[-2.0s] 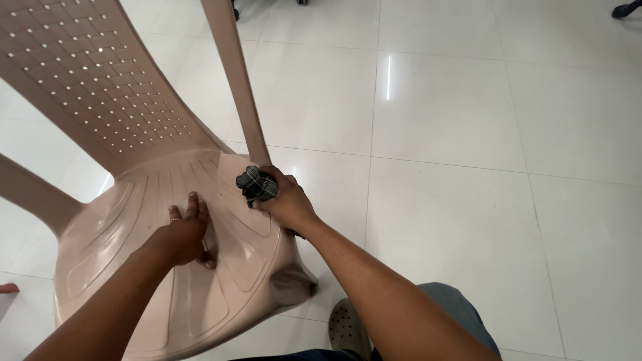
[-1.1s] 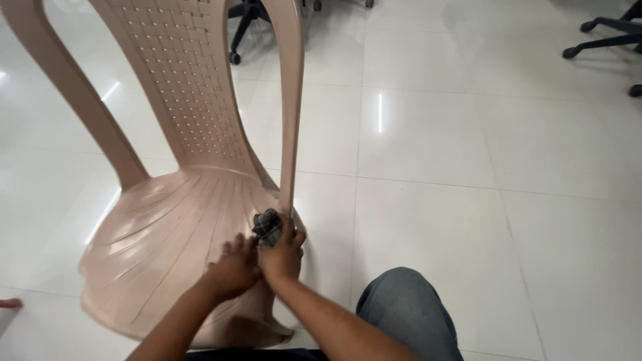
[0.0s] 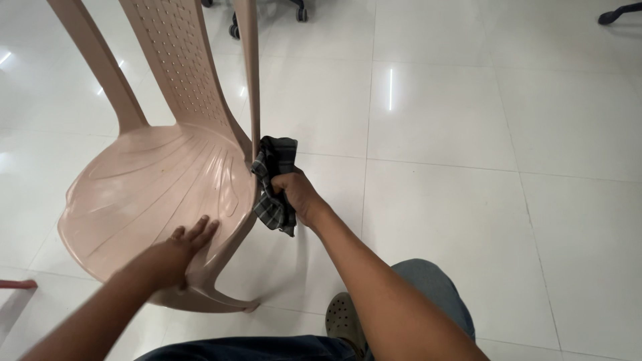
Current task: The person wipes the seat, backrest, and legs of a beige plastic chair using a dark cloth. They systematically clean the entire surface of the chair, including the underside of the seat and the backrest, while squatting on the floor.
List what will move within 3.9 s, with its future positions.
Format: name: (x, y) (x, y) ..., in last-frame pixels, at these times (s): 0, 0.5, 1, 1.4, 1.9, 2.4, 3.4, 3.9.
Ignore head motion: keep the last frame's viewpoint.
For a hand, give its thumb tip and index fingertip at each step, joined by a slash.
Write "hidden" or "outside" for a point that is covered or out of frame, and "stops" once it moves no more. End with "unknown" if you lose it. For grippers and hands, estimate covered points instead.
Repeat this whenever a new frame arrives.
beige plastic chair: (201, 138) (173, 148) (184, 152) (188, 157) (186, 156) (184, 162) (172, 152) (163, 158)
dark checked cloth: (271, 183) (239, 203) (246, 180) (246, 236) (242, 212) (241, 242) (240, 161) (261, 143)
left hand: (179, 291)/(217, 222) (226, 229)/(225, 207) (231, 240)/(225, 224) (230, 245)/(228, 222) (226, 246)/(226, 223) (213, 252)/(231, 226) (205, 109)/(238, 128) (240, 88)/(255, 106)
right hand: (276, 188)/(274, 188) (238, 217)/(240, 199) (232, 196)/(232, 186) (237, 249)/(243, 249) (229, 215)/(234, 214) (232, 249)/(239, 242) (233, 192)/(248, 151) (243, 177)/(254, 142)

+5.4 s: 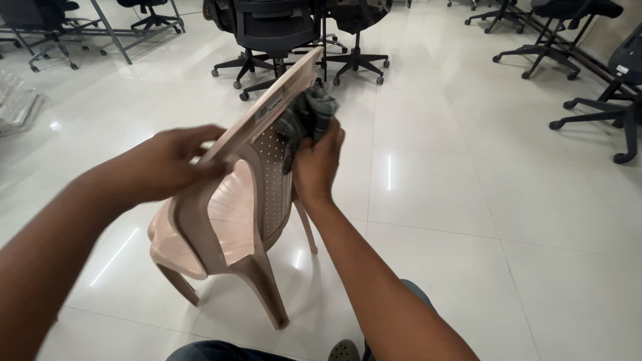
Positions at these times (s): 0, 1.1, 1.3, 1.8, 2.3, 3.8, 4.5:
beige plastic chair: (263, 196) (260, 198) (264, 187) (256, 205) (248, 194) (246, 185) (206, 199)
dark checked cloth: (306, 117) (273, 124) (313, 93) (276, 131) (292, 124) (328, 133) (244, 132)
left hand: (230, 165)/(228, 147) (263, 105)/(233, 111) (259, 104)/(239, 114) (285, 81)/(269, 97) (210, 108)/(204, 121) (273, 99)/(270, 106) (265, 94)/(250, 121)
right hand: (309, 140)/(325, 114) (270, 138)/(265, 112) (313, 115)/(325, 84) (259, 151)/(258, 124) (289, 133)/(289, 100) (306, 142)/(323, 127) (212, 171)/(210, 139)

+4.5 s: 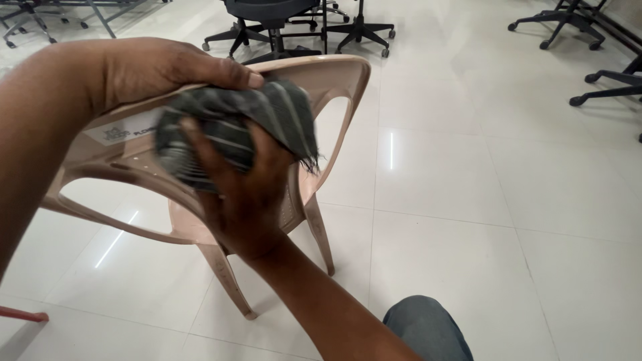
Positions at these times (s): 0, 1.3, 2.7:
beige plastic chair: (191, 216) (232, 175) (250, 187)
dark checked cloth: (236, 128) (227, 217) (300, 160)
left hand: (261, 80)/(243, 112) (248, 88)/(228, 100) (224, 191)/(223, 154)
right hand: (197, 179)/(191, 140) (246, 241)/(234, 236) (291, 198)/(294, 170)

